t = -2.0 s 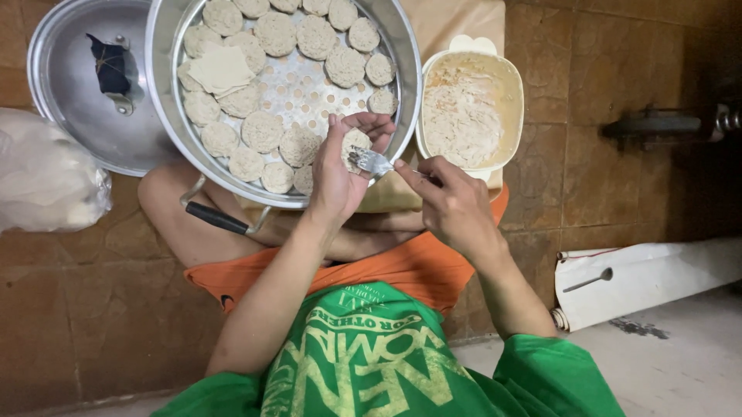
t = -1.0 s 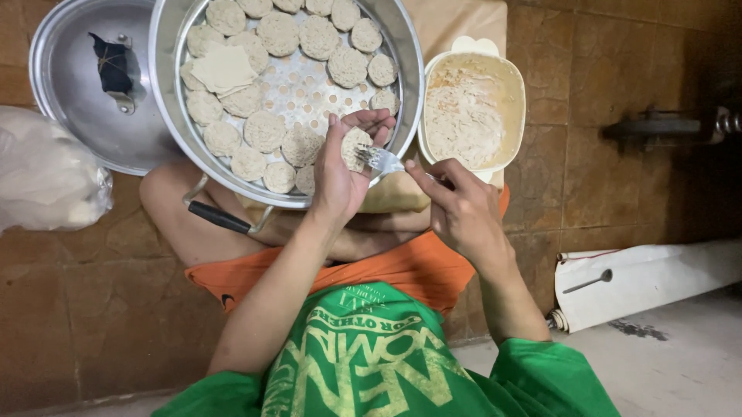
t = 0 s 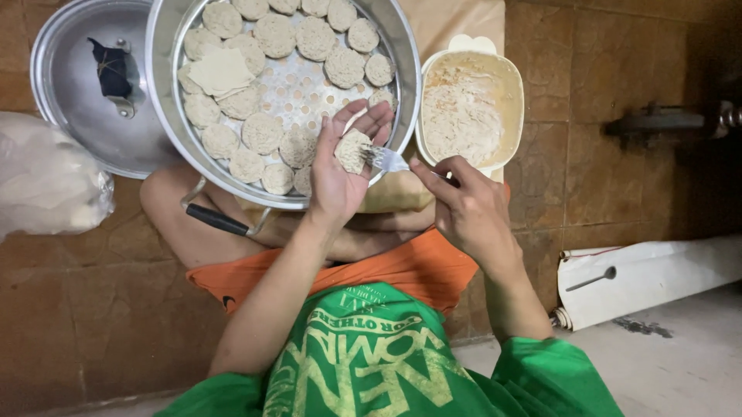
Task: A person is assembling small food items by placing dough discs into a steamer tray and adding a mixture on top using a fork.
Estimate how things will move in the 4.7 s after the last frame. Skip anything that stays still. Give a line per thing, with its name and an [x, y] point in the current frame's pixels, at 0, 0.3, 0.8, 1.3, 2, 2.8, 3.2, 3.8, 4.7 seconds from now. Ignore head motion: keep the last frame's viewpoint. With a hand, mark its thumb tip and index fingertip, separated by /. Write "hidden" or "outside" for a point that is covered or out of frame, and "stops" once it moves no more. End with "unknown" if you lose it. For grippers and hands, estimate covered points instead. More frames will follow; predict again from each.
metal fork: [405, 166] [400, 165] [393, 158] [404, 148] [403, 160] [386, 164] [394, 163] [396, 171] [396, 171]
left hand: [326, 117]/[363, 101] [340, 128]/[364, 98] [354, 133]/[369, 107] [348, 126]/[359, 104] [349, 130]/[360, 109] [348, 126]/[360, 108] [335, 120]/[356, 105] [346, 131]/[358, 103] [343, 135]/[352, 109]
right hand: [448, 185]/[414, 170] [444, 173]/[408, 166] [433, 175]/[404, 161] [455, 176]/[419, 150] [446, 178]/[413, 168] [427, 187]/[399, 174] [429, 188]/[402, 172] [436, 185]/[406, 178] [439, 189]/[405, 177]

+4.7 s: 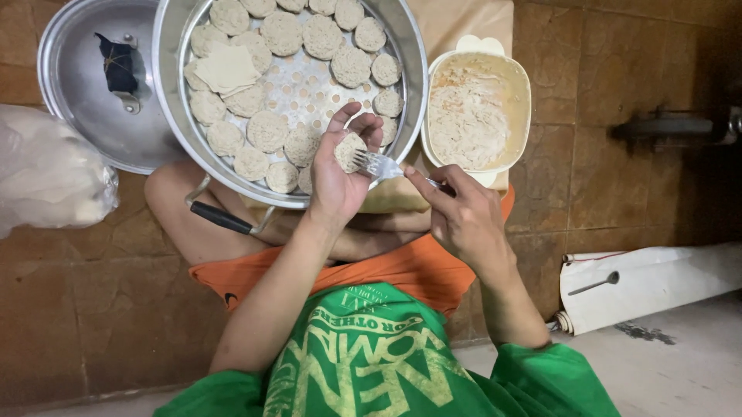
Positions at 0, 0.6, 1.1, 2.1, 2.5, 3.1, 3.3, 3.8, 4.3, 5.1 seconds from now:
metal fork: [400, 171] [396, 171] [400, 172] [381, 175] [403, 170] [387, 175] [387, 174] [380, 176] [402, 172] [387, 177]
left hand: [347, 134]/[356, 109] [350, 134]/[359, 109] [343, 130]/[356, 108] [351, 136]/[357, 104] [351, 141]/[369, 100] [356, 136]/[367, 105] [353, 137]/[361, 107] [350, 134]/[358, 107] [351, 140]/[370, 102] [351, 136]/[365, 110]
right hand: [443, 190]/[409, 178] [436, 192]/[405, 175] [435, 190]/[406, 176] [419, 201]/[389, 180] [441, 191]/[412, 178] [424, 199]/[393, 181] [424, 197]/[396, 181] [413, 203]/[386, 183] [441, 191]/[411, 179] [424, 194]/[390, 177]

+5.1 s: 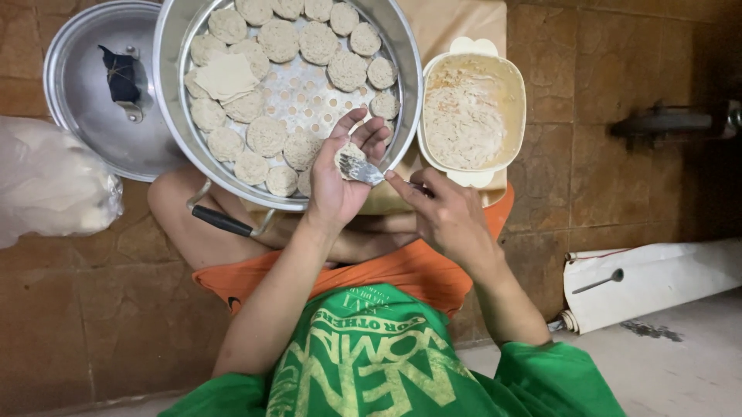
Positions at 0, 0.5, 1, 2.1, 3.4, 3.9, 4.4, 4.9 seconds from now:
right hand: [421, 194]/[387, 178] [435, 189]/[402, 177] [419, 201]/[390, 182] [436, 188]/[398, 177] [434, 194]/[404, 179] [417, 203]/[387, 184] [427, 197]/[396, 183] [436, 190]/[404, 184]

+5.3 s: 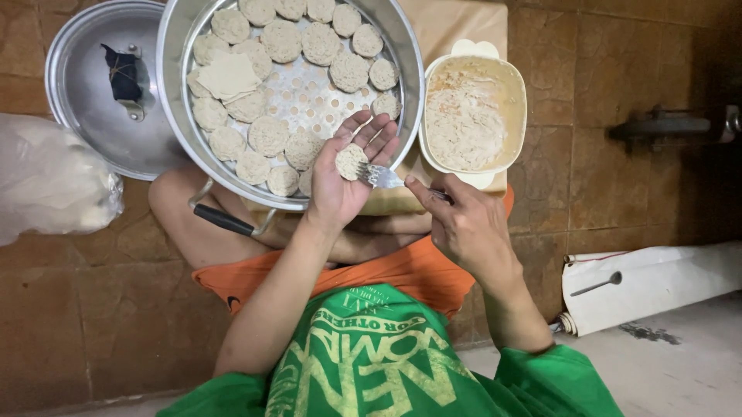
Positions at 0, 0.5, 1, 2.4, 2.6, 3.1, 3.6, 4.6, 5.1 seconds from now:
metal fork: [402, 182] [404, 176] [506, 120] [483, 103] [481, 99] [477, 118] [390, 166] [413, 171] [400, 174]
left hand: [349, 136]/[366, 113] [342, 128]/[362, 112] [334, 128]/[361, 109] [338, 128]/[364, 109] [338, 127]/[365, 108] [339, 124]/[364, 98] [347, 126]/[374, 101] [347, 126]/[367, 107] [351, 128]/[383, 119]
right hand: [443, 199]/[408, 186] [447, 194]/[412, 182] [533, 148]/[526, 140] [497, 127]/[497, 126] [495, 119]/[495, 118] [496, 144]/[482, 128] [423, 184]/[395, 168] [452, 186]/[422, 177] [442, 185]/[411, 180]

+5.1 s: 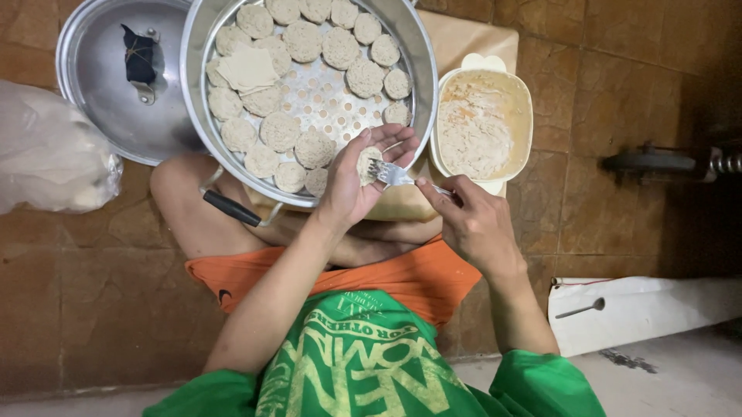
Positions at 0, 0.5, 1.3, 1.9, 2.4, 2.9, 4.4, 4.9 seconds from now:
left hand: [367, 132]/[398, 127] [361, 126]/[401, 123] stops
right hand: [451, 195]/[421, 188] [446, 197]/[416, 187] [458, 202]/[425, 189] [456, 199]/[425, 185] [459, 196]/[428, 183] [455, 198]/[428, 186] [467, 198]/[435, 183] [449, 198]/[419, 186]

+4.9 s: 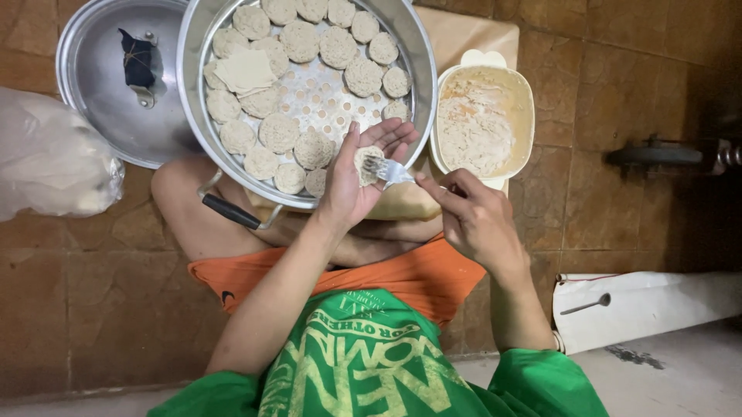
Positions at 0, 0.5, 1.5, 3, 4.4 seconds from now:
metal fork: [410, 177] [404, 182] [397, 179] [408, 186] [394, 183]
left hand: [354, 123]/[399, 119] [347, 122]/[392, 115] [352, 125]/[385, 112] [361, 138]/[384, 110] [367, 142]/[388, 118]
right hand: [449, 197]/[419, 185] [443, 200]/[412, 187] [439, 194]/[408, 184] [442, 203]/[418, 192] [431, 205]/[403, 189]

